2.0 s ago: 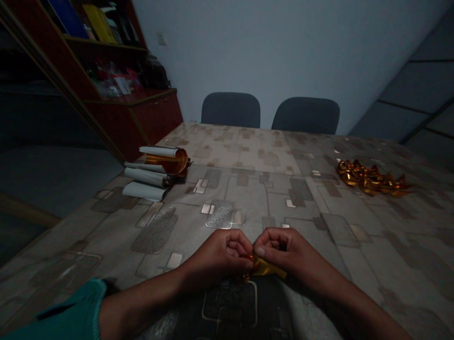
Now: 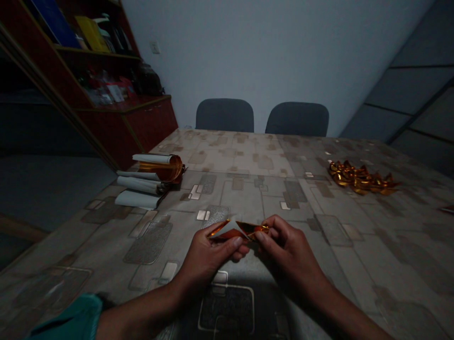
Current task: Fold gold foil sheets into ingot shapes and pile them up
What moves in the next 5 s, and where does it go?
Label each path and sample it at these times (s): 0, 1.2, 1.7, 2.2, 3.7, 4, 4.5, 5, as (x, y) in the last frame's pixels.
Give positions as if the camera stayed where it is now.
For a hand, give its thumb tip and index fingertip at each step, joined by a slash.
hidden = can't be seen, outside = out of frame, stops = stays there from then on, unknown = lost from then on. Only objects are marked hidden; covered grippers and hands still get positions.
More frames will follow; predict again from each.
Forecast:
folded gold foil sheet: (237, 230) (238, 238) (240, 241) (239, 239) (238, 236) (238, 236) (240, 232) (245, 232)
left hand: (246, 238)/(243, 234) (251, 245)/(250, 244) (254, 247)/(248, 249) (253, 245)/(246, 247) (248, 240)/(242, 244) (247, 240)/(241, 240) (247, 236)/(221, 228) (243, 240)/(247, 236)
right hand: (256, 233)/(259, 240) (254, 252)/(255, 252) (251, 253)/(259, 255) (252, 252)/(253, 252) (252, 245)/(253, 246) (249, 250)/(252, 246) (244, 258)/(253, 247) (246, 250)/(249, 240)

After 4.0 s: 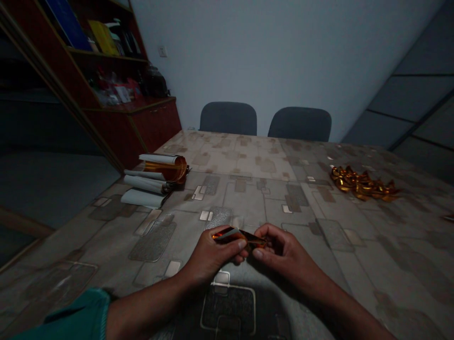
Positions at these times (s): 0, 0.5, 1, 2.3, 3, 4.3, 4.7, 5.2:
folded gold foil sheet: (240, 237) (243, 233) (248, 233) (250, 248) (245, 241) stops
left hand: (249, 241)/(243, 241) (250, 237)/(224, 229) (245, 241)/(249, 238) (250, 246)/(243, 239) (253, 245)/(238, 242) (256, 255)/(243, 247) (254, 248)/(241, 244) (256, 252)/(241, 245)
right hand: (251, 251)/(254, 247) (247, 258)/(255, 248) (249, 251)/(251, 242) (254, 257)/(244, 258) (256, 239)/(257, 248) (253, 250)/(258, 257) stops

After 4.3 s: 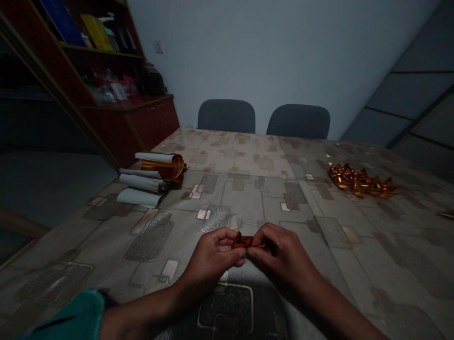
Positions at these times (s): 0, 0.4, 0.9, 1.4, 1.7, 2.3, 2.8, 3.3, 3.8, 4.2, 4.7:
left hand: (254, 253)/(241, 246) (252, 246)/(239, 242) (253, 251)/(239, 243) (254, 253)/(246, 245) (252, 249)/(244, 242) (252, 251)/(247, 248) (255, 250)/(245, 250) (254, 250)/(243, 249) (254, 253)/(245, 254) (253, 249)/(246, 250) (249, 250)/(249, 250)

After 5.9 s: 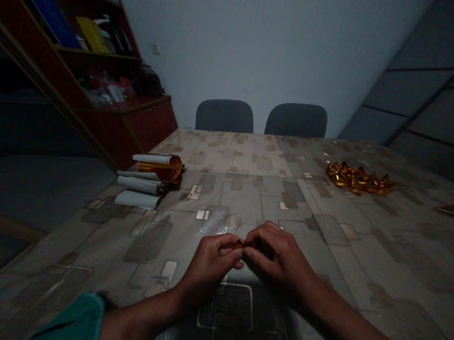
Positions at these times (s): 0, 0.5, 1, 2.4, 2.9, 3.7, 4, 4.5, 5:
left hand: (250, 253)/(249, 255) (247, 243)/(246, 244) (249, 247)/(247, 248) (243, 241)/(242, 239) (239, 245)/(245, 241) (243, 243)/(246, 241) (245, 248)/(246, 242) (247, 252)/(251, 251) (248, 256)/(252, 265)
right hand: (247, 248)/(247, 252) (254, 248)/(252, 247) (248, 248)/(251, 256) (251, 244)/(248, 242) (253, 246)/(247, 236) (253, 243)/(248, 245) (251, 246)/(248, 241) (245, 249)/(243, 246) (240, 249)/(242, 259)

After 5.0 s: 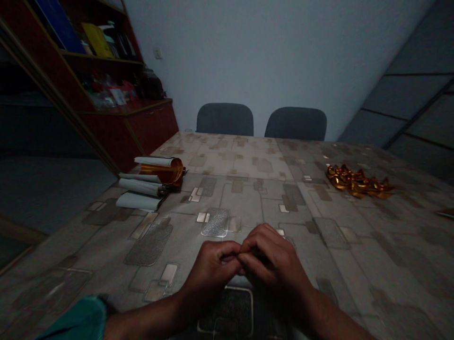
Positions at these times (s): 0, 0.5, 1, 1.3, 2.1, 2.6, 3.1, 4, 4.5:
folded gold foil sheet: (240, 255) (245, 237) (248, 231) (248, 234) (246, 242) (249, 249) (252, 259) (250, 269) (247, 260)
left hand: (248, 260)/(253, 269) (244, 240)/(244, 237) (241, 234)/(240, 237) (240, 234)/(241, 237) (242, 238)/(246, 239) (245, 240)/(247, 247) (248, 251)/(251, 257) (246, 253)/(260, 256) (243, 249)/(250, 254)
right hand: (241, 253)/(243, 263) (251, 245)/(248, 249) (253, 243)/(254, 238) (252, 244)/(255, 244) (248, 253)/(250, 246) (254, 243)/(251, 251) (253, 245)/(255, 249) (256, 239)/(254, 261) (252, 247)/(247, 269)

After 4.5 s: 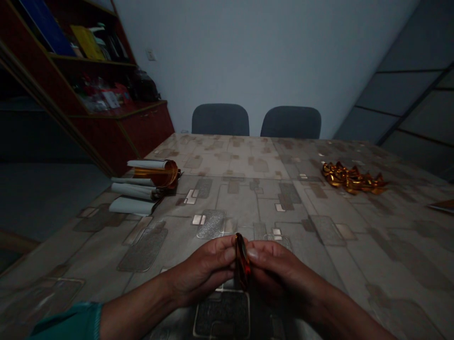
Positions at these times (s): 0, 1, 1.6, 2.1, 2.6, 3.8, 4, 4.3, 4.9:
folded gold foil sheet: (243, 262) (243, 254) (244, 254) (242, 258) (243, 261) (241, 271) (241, 273) (237, 277) (235, 286)
left hand: (238, 251)/(246, 255) (240, 246)/(239, 259) (242, 246)/(248, 259) (241, 251)/(249, 265) (243, 252)/(249, 262) (241, 258)/(255, 280) unknown
right hand: (247, 248)/(243, 270) (249, 247)/(242, 262) (247, 246)/(239, 255) (250, 243)/(250, 261) (247, 246)/(252, 262) (253, 252)/(239, 241) (254, 253)/(234, 245) (248, 268)/(236, 253) (242, 288)/(238, 262)

